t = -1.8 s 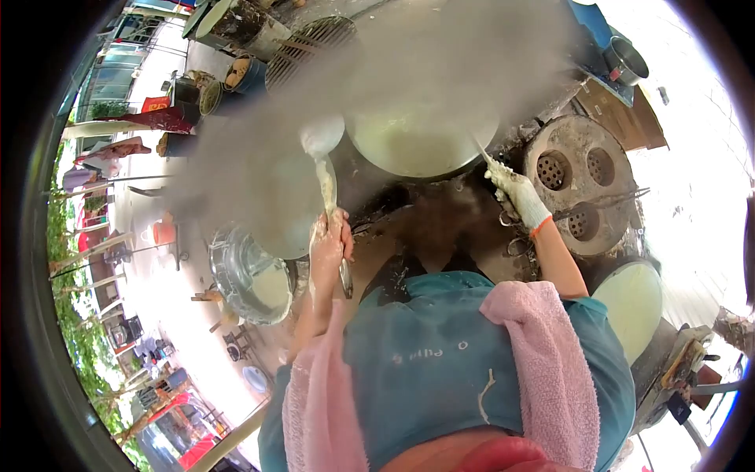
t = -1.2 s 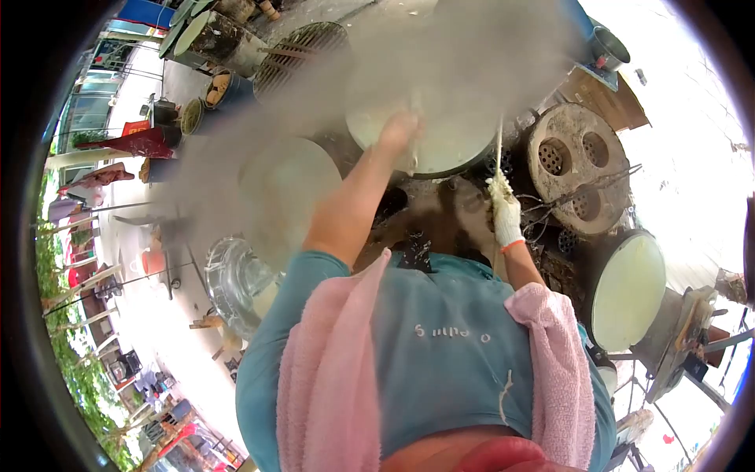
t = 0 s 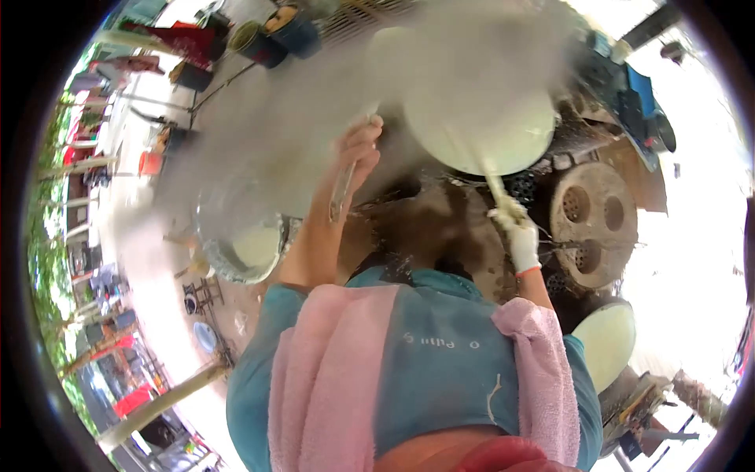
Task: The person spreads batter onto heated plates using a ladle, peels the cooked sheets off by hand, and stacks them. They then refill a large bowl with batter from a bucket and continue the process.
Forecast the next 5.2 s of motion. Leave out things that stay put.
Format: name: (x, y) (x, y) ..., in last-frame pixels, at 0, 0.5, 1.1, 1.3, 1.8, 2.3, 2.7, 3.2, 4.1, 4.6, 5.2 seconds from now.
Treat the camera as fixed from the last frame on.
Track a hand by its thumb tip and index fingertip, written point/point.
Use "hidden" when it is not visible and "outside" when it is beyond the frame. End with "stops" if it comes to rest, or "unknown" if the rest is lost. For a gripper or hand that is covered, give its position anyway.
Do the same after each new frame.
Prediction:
batter-coated metal ladle: (368, 118) (304, 130) (222, 176) (227, 185) (229, 215) (234, 219) (243, 225) (257, 214) (207, 276) (217, 277) (222, 282)
long flat wooden spatula: (494, 183) (361, 160) (346, 163) (321, 160) (339, 131) (324, 146) (325, 147) (330, 158) (335, 211) (353, 200) (380, 183)
left hand: (366, 126)/(376, 125) (308, 140)/(307, 142) (228, 184)/(223, 176) (236, 208)/(234, 199) (244, 236)/(238, 225) (250, 246)/(245, 236) (252, 252)/(246, 240) (257, 236)/(257, 237) (214, 280)/(219, 277) (225, 282)/(231, 284) (228, 282)/(235, 283)
right hand: (502, 211)/(503, 202) (358, 182)/(374, 182) (343, 176)/(351, 171) (326, 174)/(333, 168) (335, 148)/(338, 143) (333, 151)/(333, 146) (338, 145)/(337, 140) (340, 159)/(340, 158) (327, 219)/(336, 223) (348, 204)/(358, 204) (387, 192)/(393, 182)

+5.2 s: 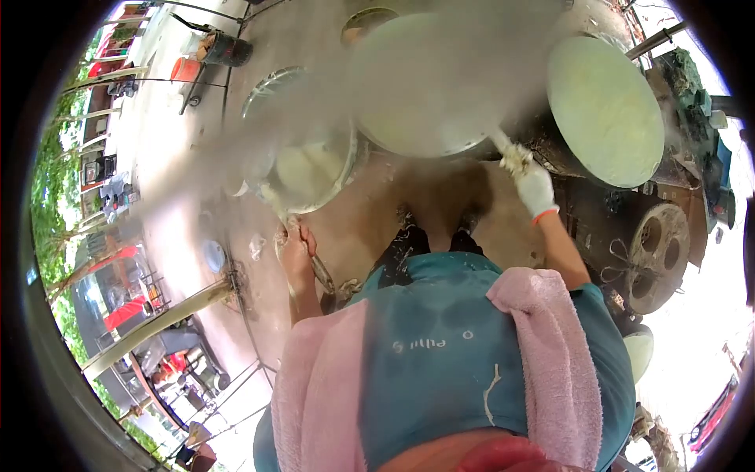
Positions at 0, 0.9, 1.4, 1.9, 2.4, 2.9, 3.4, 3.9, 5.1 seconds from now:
batter-coated metal ladle: (283, 215) (273, 206) (283, 221) (349, 154) (374, 147) (391, 154) (276, 195) (269, 185) (286, 181)
long flat wooden spatula: (503, 144) (512, 135) (523, 132) (531, 144) (493, 181) (446, 184) (454, 187) (312, 203) (272, 248)
left hand: (292, 217)/(301, 219) (291, 212)/(301, 213) (300, 228)/(308, 229) (368, 155)/(375, 166) (392, 157)/(398, 168) (401, 156)/(402, 163) (264, 207)/(274, 201) (273, 190)/(273, 194) (282, 195)/(280, 195)
right hand: (511, 157)/(514, 148) (514, 156)/(517, 146) (530, 149)/(525, 138) (544, 167)/(541, 156) (501, 217)/(506, 203) (465, 221)/(465, 212) (466, 208)/(469, 194) (312, 216)/(318, 216) (270, 259)/(273, 260)

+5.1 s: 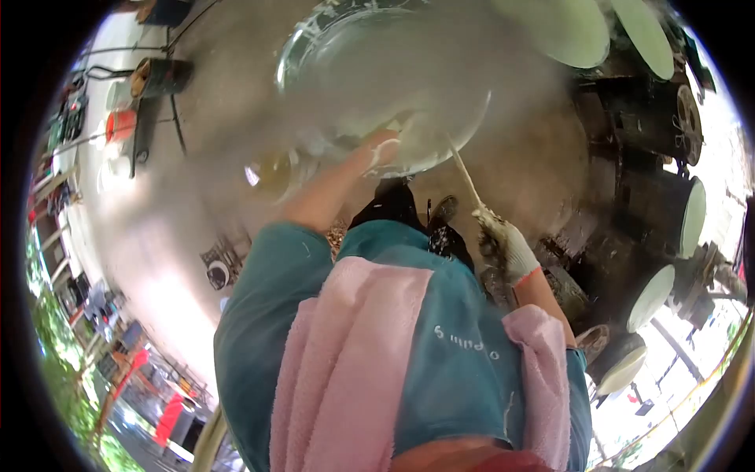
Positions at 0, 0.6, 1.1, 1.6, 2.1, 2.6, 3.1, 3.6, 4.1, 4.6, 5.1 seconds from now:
batter-coated metal ladle: (395, 125) (402, 158) (423, 209) (424, 86) (616, 100) (717, 236) (722, 237) (705, 217) (713, 213) (728, 207) (732, 194)
long flat wooden spatula: (475, 198) (444, 224) (474, 329) (578, 285) (602, 253) (650, 278) (676, 271) (684, 230) (694, 234) (700, 248) (691, 223)
left hand: (395, 146)/(388, 149) (407, 168)/(407, 173) (412, 221)/(418, 204) (399, 90)/(414, 93) (599, 104)/(587, 123) (711, 248)/(703, 245) (723, 240)/(717, 242) (704, 220)/(702, 220) (712, 213)/(712, 213) (728, 204)/(726, 209) (734, 196)/(732, 201)
right hand: (485, 215)/(482, 217) (452, 232)/(448, 245) (471, 362)/(466, 343) (537, 318)/(550, 302) (573, 282)/(581, 273) (633, 290)/(637, 287) (670, 274)/(670, 274) (683, 229)/(680, 232) (693, 232)/(690, 235) (698, 243)/(696, 245) (691, 225)/(687, 229)

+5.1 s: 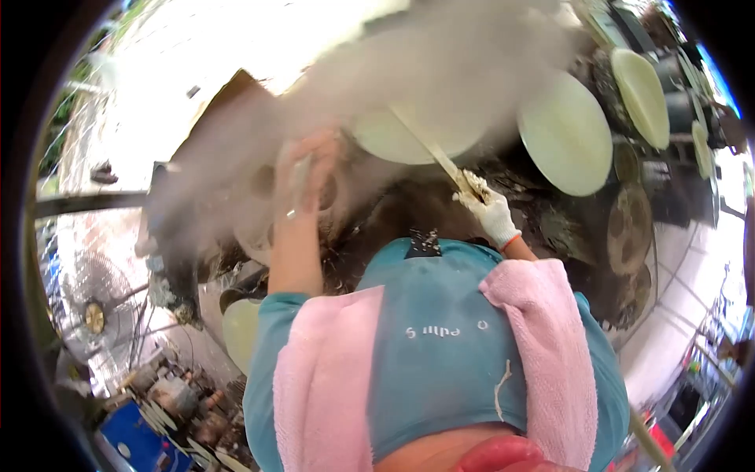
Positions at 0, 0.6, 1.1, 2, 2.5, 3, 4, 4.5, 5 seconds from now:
batter-coated metal ladle: (314, 136) (331, 109) (361, 110) (274, 164) (274, 135) (374, 62) (462, 50) (392, 69) (332, 94)
long flat wooden spatula: (453, 172) (521, 174) (506, 80) (437, 45) hidden hidden (630, 68) (486, 109) (458, 106)
thin round cooked sheet: (415, 109) (415, 109) (415, 109) (410, 107) (504, 91) (694, 127) (641, 91) stops
left hand: (309, 125)/(326, 114) (329, 99)/(346, 109) (341, 122)/(366, 123) (261, 180)/(290, 171) (265, 163)/(271, 143) (380, 100)/(356, 77) (471, 63)/(462, 71) (397, 70)/(389, 59) (347, 114)/(343, 106)
right hand: (464, 194)/(468, 178) (516, 205)/(528, 190) (495, 95)/(511, 74) (437, 51)/(432, 29) (570, 43)/(578, 25) unknown

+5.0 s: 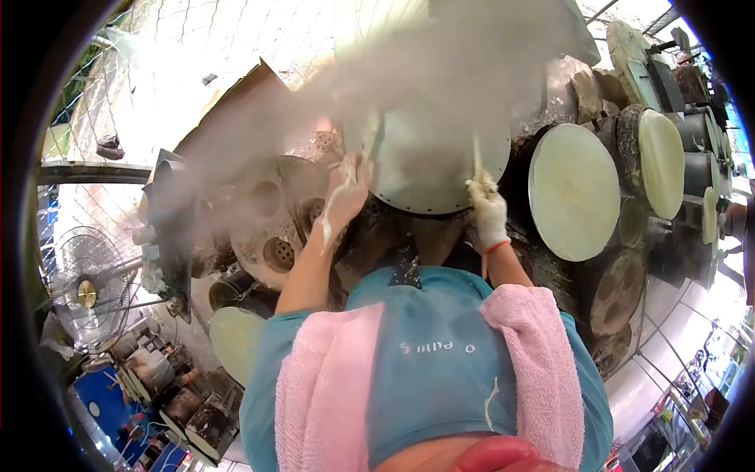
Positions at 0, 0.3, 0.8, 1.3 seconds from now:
batter-coated metal ladle: (352, 142) (323, 156) (324, 191) (341, 203)
long flat wooden spatula: (478, 165) (496, 160) (469, 149) (470, 143)
left hand: (364, 167)/(361, 158) (338, 189)/(334, 177) (337, 235)/(337, 218) (359, 232)/(357, 234)
right hand: (474, 183)/(481, 172) (487, 177)/(494, 165) (480, 170)/(477, 160) (487, 155)/(478, 142)

